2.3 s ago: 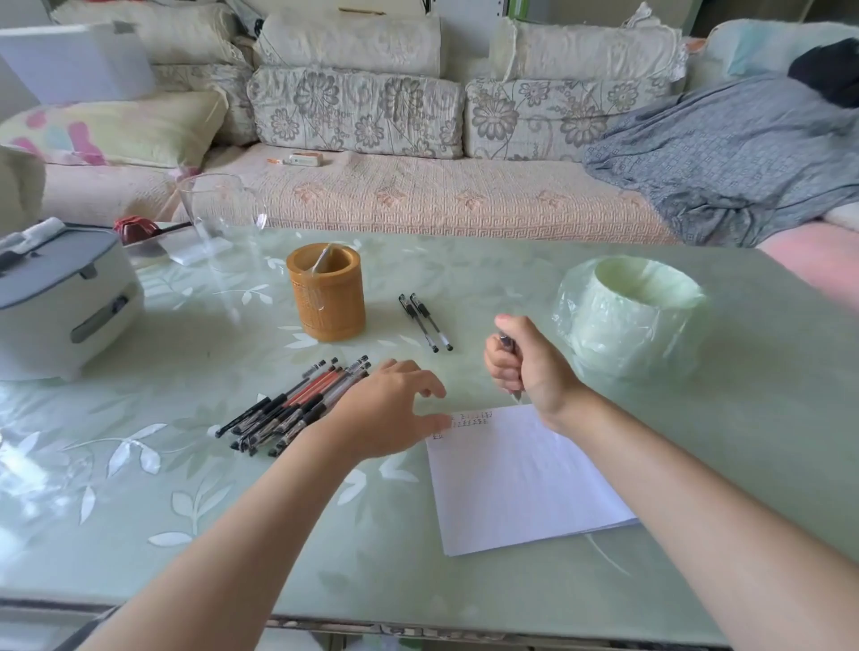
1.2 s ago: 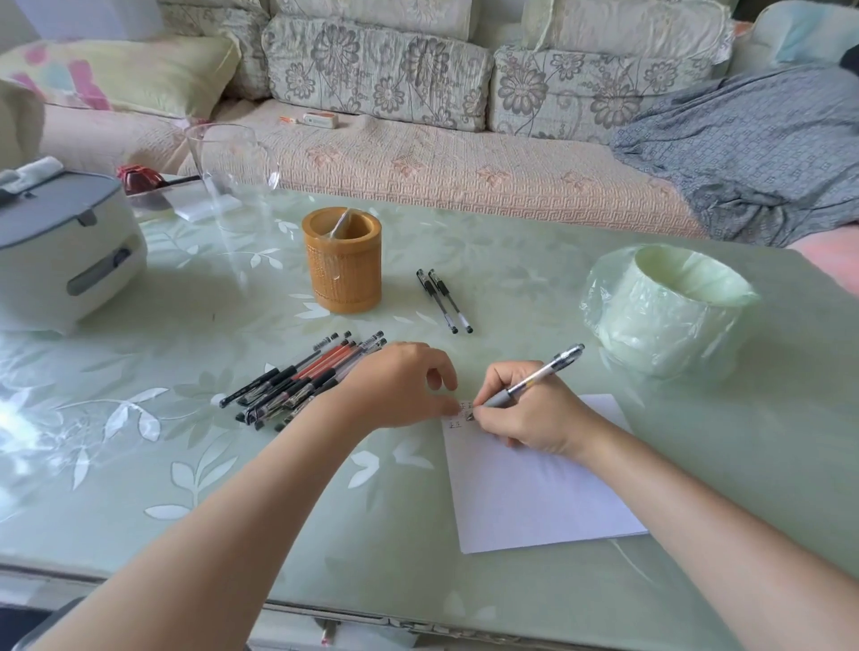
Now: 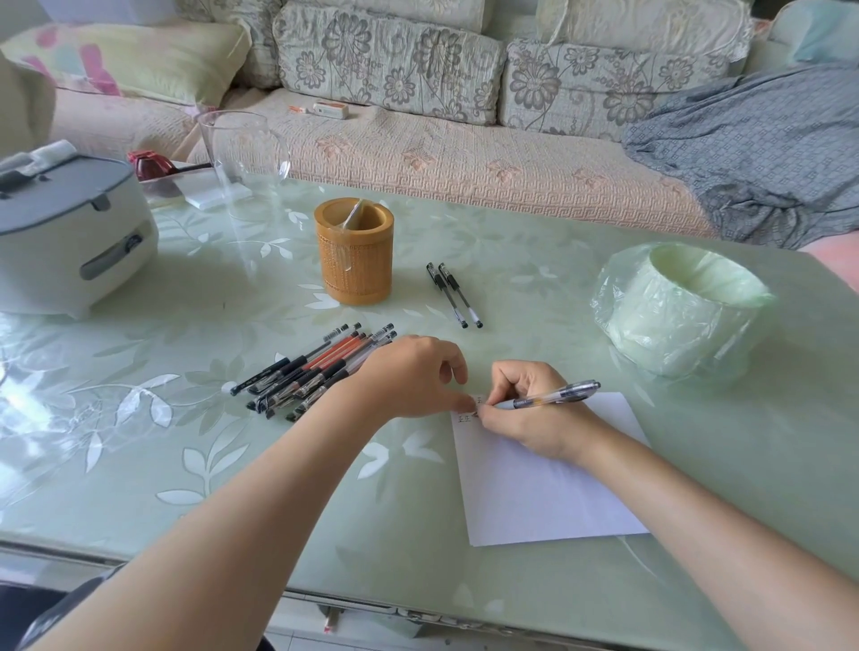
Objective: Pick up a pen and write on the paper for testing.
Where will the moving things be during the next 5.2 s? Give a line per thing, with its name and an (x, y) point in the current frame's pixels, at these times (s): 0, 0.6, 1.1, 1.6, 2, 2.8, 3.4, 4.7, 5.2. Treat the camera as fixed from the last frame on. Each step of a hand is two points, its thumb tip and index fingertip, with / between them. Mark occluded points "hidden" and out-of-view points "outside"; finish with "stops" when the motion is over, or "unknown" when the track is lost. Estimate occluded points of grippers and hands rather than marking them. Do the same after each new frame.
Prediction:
silver and black click pen: (548, 397) (546, 399) (545, 398) (544, 399) (544, 397) (553, 338) hidden (457, 287) (478, 305)
left hand: (479, 403)/(462, 379) (478, 402)/(462, 378) (477, 402)/(463, 378) (477, 403)/(463, 379) (477, 403)/(463, 379) (457, 320)/(468, 315) (425, 329)/(438, 339) (365, 361)/(363, 343) (340, 369)/(346, 362)
right hand: (477, 410)/(505, 412) (483, 418)/(505, 413) (482, 415)/(505, 412) (481, 418)/(503, 415) (486, 421)/(505, 412) (519, 344)/(493, 314) (459, 320)/(518, 350) (469, 294)/(471, 292) (379, 356)/(365, 345)

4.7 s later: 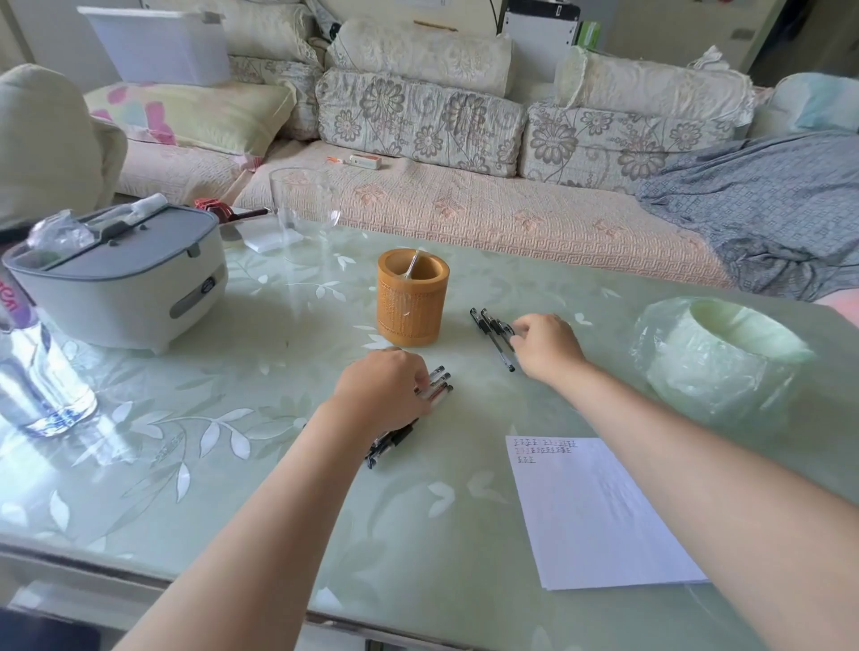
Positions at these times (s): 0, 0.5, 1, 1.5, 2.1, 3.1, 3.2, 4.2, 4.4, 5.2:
silver and black click pen: (507, 332) (531, 350) stops
clear gel pen with black grip: hidden (435, 398) (513, 382) (564, 410) (560, 419) (562, 410) (567, 393) (587, 423) (595, 422) (597, 433)
clear pen cap with black clip: hidden hidden (472, 382) (528, 402) (525, 411) (497, 411) (495, 417) (497, 410) stops
left hand: (429, 400)/(426, 383) (409, 408)/(413, 401) (484, 383)/(482, 385) (552, 408)/(543, 408) (544, 421)/(537, 416) (491, 405)/(495, 403) (486, 409)/(496, 405) (523, 443)/(517, 409) (522, 442)/(518, 408) (532, 441)/(517, 406)
right hand: (519, 339)/(519, 336) (442, 396)/(427, 385) (535, 381)/(524, 378) (562, 411)/(553, 415) (552, 420)/(538, 417) (577, 408)/(556, 392) (583, 402)/(562, 408) (539, 441)/(550, 443) (539, 444)/(557, 442) (536, 447)/(560, 448)

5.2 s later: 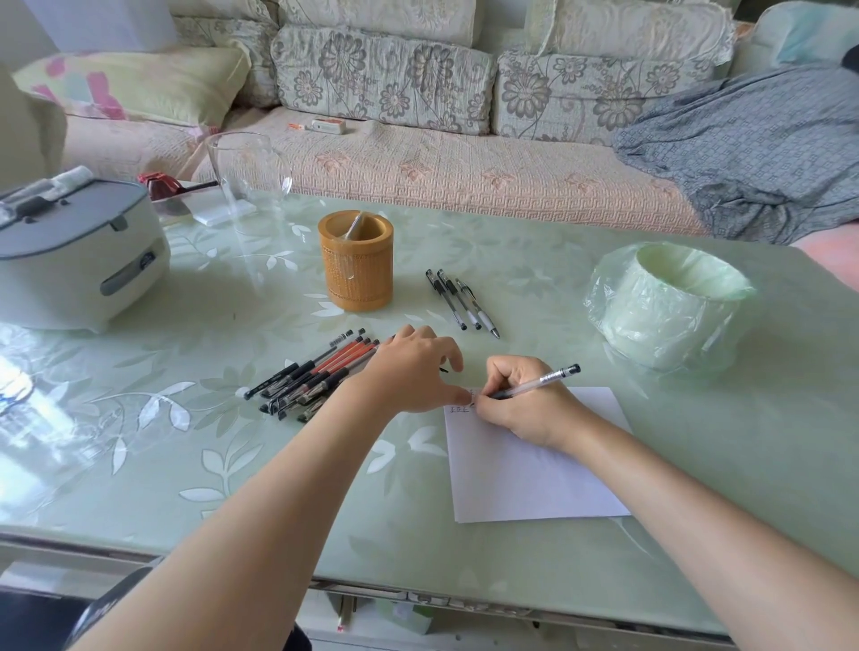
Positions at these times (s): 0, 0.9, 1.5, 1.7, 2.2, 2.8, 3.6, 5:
clear gel pen with black grip: (534, 384) (534, 381) (534, 387) (533, 387) (549, 371) (537, 335) (498, 344) (610, 257)
clear pen cap with black clip: (443, 369) (443, 369) (443, 369) (443, 369) (439, 368) (446, 361) (455, 351) (587, 237)
left hand: (474, 397)/(462, 364) (473, 394)/(461, 364) (473, 396)/(460, 363) (473, 396)/(460, 363) (463, 378)/(457, 358) (429, 339)/(429, 342) (442, 347)/(457, 349) (557, 244)/(569, 279)
right hand: (477, 402)/(497, 401) (477, 400)/(499, 399) (480, 405)/(498, 404) (479, 407)/(496, 405) (491, 379)/(501, 379) (535, 337)/(501, 311) (489, 351)/(482, 342) (623, 276)/(620, 258)

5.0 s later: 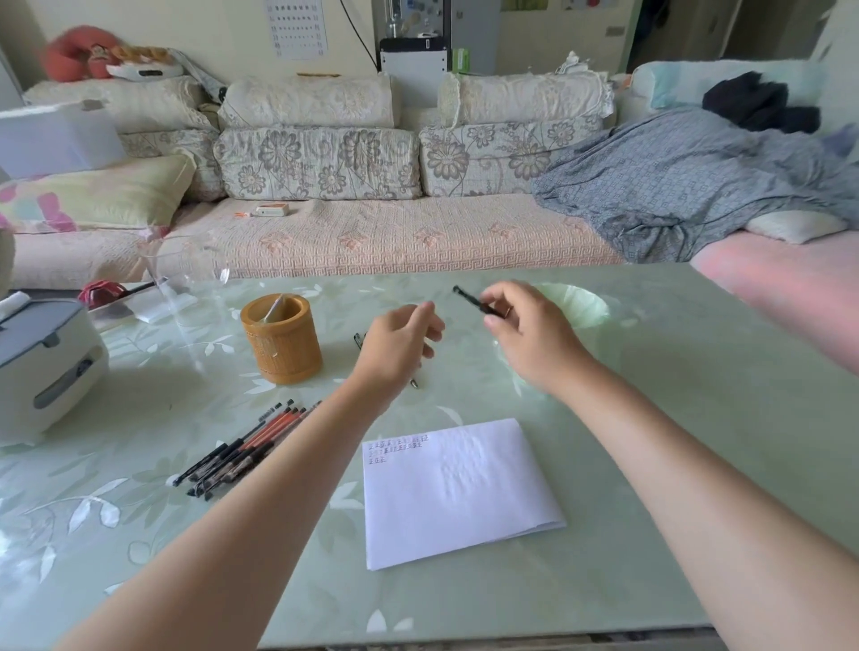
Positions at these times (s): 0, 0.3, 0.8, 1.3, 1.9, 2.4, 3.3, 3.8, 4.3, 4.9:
clear gel pen with black grip: (485, 307) (557, 262) (525, 307) (538, 301) stops
white-barrel gel pen with black grip: hidden hidden hidden hidden (267, 466) (283, 448) (396, 428) (391, 429) (423, 422) (439, 407)
clear pen cap with black clip: (463, 294) (553, 233) (518, 297) (535, 289) stops
clear pen cap with black clip: hidden hidden hidden hidden hidden hidden (364, 424) (362, 425) (355, 434) (366, 441)
left hand: (427, 307)/(442, 334) (504, 315)/(507, 310) (521, 321)/(512, 299) (388, 374)/(396, 371) (252, 482)/(256, 462) (272, 469)/(276, 447) (380, 431)/(379, 428) (369, 431)/(366, 433) (356, 432)/(358, 425) (384, 448)/(372, 424)
right hand: (489, 324)/(484, 310) (553, 258)/(553, 253) (542, 301)/(528, 293) (406, 364)/(394, 370) (285, 457)/(279, 447) (298, 441)/(294, 437) (390, 429)/(394, 439) (376, 427)/(379, 430) (418, 412)/(391, 403) (409, 419)/(393, 421)

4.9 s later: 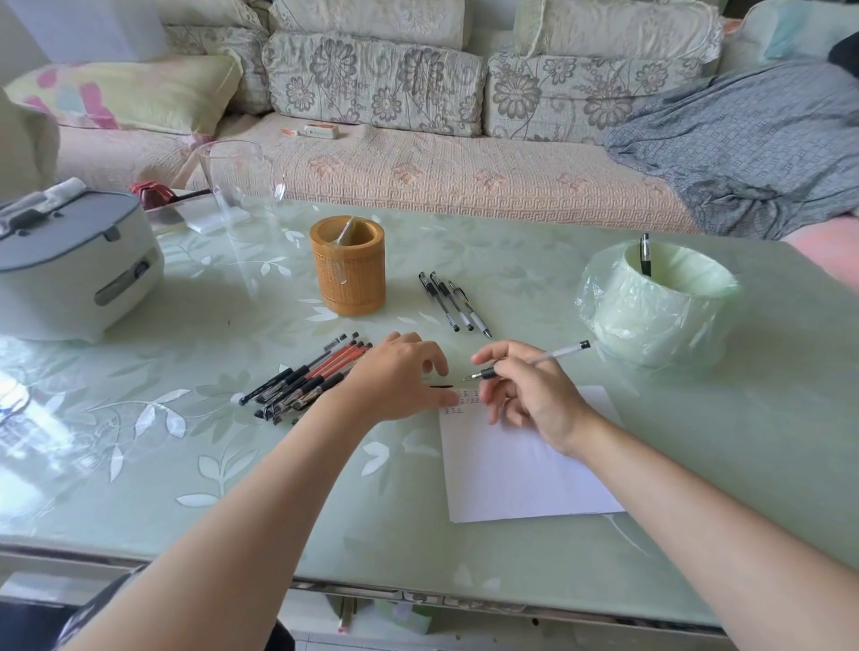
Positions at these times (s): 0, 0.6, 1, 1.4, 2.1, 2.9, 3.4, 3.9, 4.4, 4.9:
white-barrel gel pen with black grip: (532, 361) (529, 382) (527, 384) (526, 387) (530, 388) (529, 393) (545, 374) (500, 388) (502, 362) (492, 369)
clear pen cap with black clip: (440, 387) (447, 387) hidden hidden hidden hidden (447, 387) (431, 382) (445, 367) (455, 367)
left hand: (461, 397)/(446, 370) (462, 394)/(448, 369) (468, 392)/(446, 370) (468, 393)/(446, 370) (467, 392)/(447, 369) (467, 393)/(445, 369) (466, 392)/(447, 370) (428, 378)/(431, 371) (442, 366)/(445, 359) (470, 376)/(465, 363)
right hand: (495, 369)/(476, 369) (474, 401)/(490, 399) (472, 402)/(493, 400) (474, 405)/(495, 402) (476, 406)/(495, 403) (475, 409)/(494, 407) (486, 389)/(501, 389) (508, 353)/(476, 339) (490, 365)/(481, 359) (474, 389)/(486, 380)

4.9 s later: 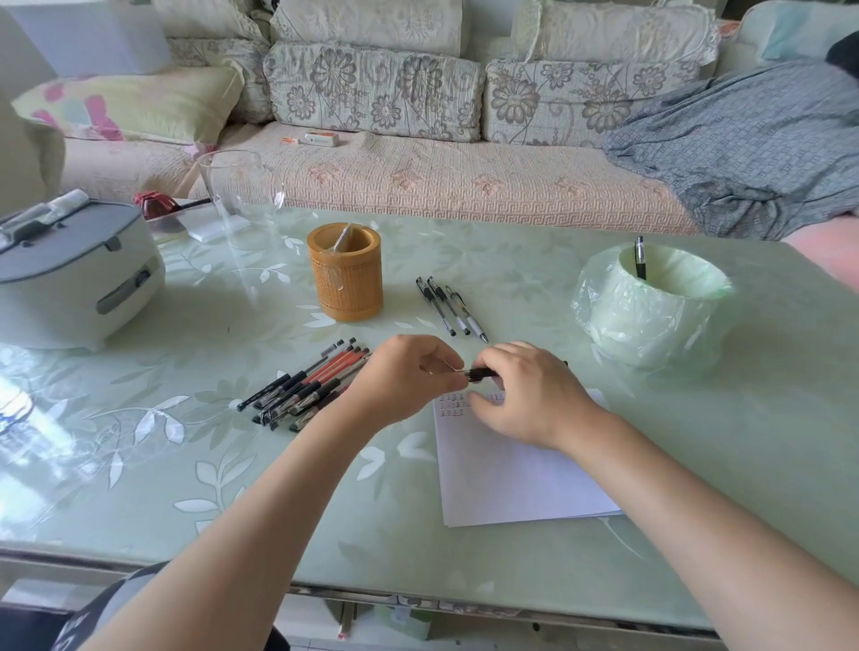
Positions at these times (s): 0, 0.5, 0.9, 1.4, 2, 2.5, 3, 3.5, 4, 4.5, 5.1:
white-barrel gel pen with black grip: (486, 373) (499, 388) (463, 354) (484, 298) (471, 305) stops
red-barrel pen with black grip: hidden hidden hidden hidden hidden (351, 379) (382, 372) (468, 378) (486, 378) (486, 378) (509, 382)
clear pen cap with black clip: (450, 372) (476, 391) (423, 337) (468, 280) (461, 291) stops
clear pen cap with black clip: hidden hidden hidden hidden hidden hidden hidden (434, 376) (453, 374) (443, 371) (430, 380)
left hand: (464, 380)/(459, 368) (480, 392)/(476, 395) (418, 327)/(423, 326) (376, 354)/(375, 330) (387, 355)/(387, 339) (336, 401)/(337, 383) (358, 384)/(359, 378) (450, 378)/(448, 374) (467, 379)/(464, 372) (456, 377)/(457, 373) (417, 373)/(420, 366)
right hand: (468, 394)/(481, 384) (473, 395)/(519, 395) (490, 371)/(471, 355) (494, 314)/(496, 302) (477, 315)/(472, 311) (375, 378)/(359, 369) (410, 362)/(402, 363) (474, 378)/(469, 377) (475, 375)/(481, 389) (466, 372)/(466, 380) (499, 380)/(467, 344)

